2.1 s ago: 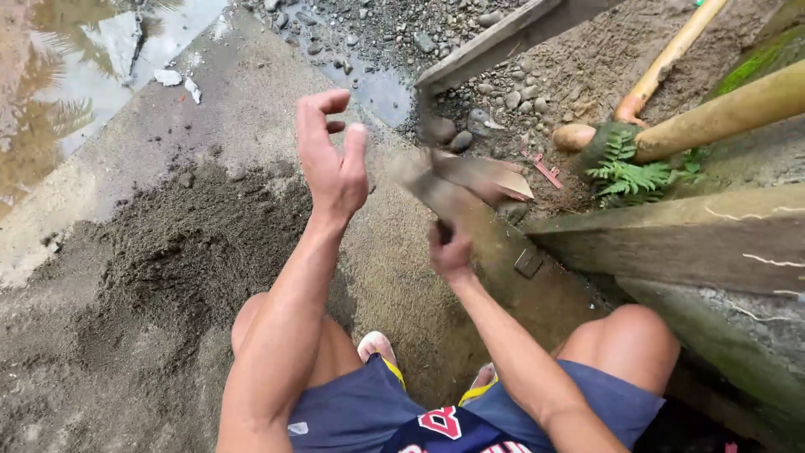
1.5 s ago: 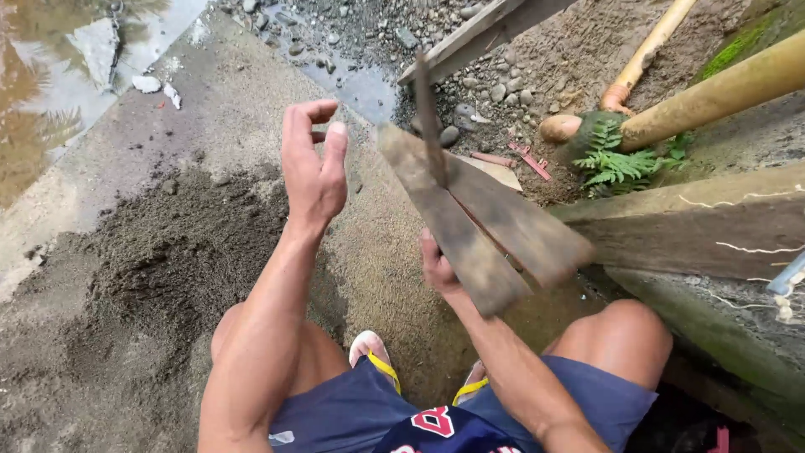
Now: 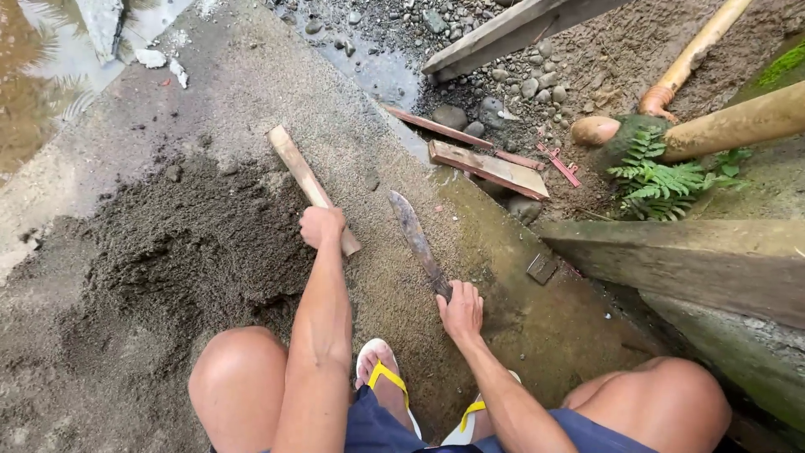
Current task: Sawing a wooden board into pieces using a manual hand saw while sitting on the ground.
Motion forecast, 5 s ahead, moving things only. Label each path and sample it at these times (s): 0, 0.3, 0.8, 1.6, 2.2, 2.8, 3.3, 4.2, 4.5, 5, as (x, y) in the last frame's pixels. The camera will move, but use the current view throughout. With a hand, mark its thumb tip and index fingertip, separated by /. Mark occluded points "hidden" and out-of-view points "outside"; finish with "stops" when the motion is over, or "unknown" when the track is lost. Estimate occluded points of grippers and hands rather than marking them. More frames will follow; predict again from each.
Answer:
machete with dark handle: (420, 245) (421, 253) (421, 251) (425, 269) (447, 322) (531, 284) (503, 187) (428, 111) outside (451, 80)
wide tapered wooden board: (491, 170) (491, 170) (491, 170) (491, 170) (511, 161) (535, 134) (458, 120) (420, 137) (421, 141) (420, 104)
narrow wood strip with reddish edge: (436, 127) (358, 146) (405, 128) (447, 225) (417, 252) stops
pale split wood strip: (312, 189) (410, 120) stops
left hand: (333, 216)/(323, 219) (382, 176)/(379, 167) (410, 181)/(396, 166) (407, 230)/(407, 223) (487, 157)/(474, 131) (465, 200)/(447, 160) (434, 142)/(430, 116) (397, 150)/(396, 132) (394, 150)/(401, 137) (357, 131)/(355, 104)
right hand: (437, 299)/(449, 285) (436, 299)/(448, 285) (438, 303)/(448, 288) (441, 331)/(451, 305) (470, 372)/(474, 369) (515, 314)/(518, 325) (496, 255)/(496, 261) (447, 200)/(452, 213) outside (457, 174)/(464, 196)

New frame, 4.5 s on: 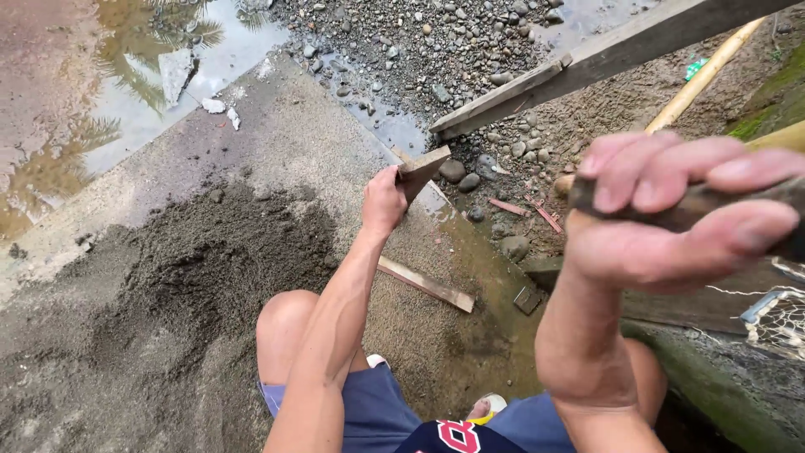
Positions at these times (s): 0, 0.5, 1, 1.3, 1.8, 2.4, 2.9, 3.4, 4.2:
machete with dark handle: (704, 204) (443, 126) (407, 150) (651, 235) (622, 230) (570, 136) (472, 134) (406, 212) hidden
wide tapered wooden board: (420, 174) (422, 136) (399, 180) (422, 175) (466, 164) (535, 148) (470, 155) (408, 209) (407, 223)
dark split wood piece: hidden hidden hidden hidden hidden hidden hidden (430, 201) (451, 186)
left hand: (399, 184)/(405, 174) (371, 163)/(371, 143) (317, 144)/(315, 123) (294, 134)/(289, 116) (307, 140)/(299, 120) (331, 148)/(317, 115) (324, 156)/(308, 104) (366, 196)/(373, 138) (419, 219)/(400, 206)
right hand: (776, 229)/(727, 177) (447, 194)/(451, 212) (412, 208)/(423, 223) (648, 227)/(616, 226) (670, 235)/(636, 210) (482, 213)/(473, 230) (455, 219)/(448, 248) (406, 263)/(414, 276) (386, 283)/(392, 291)

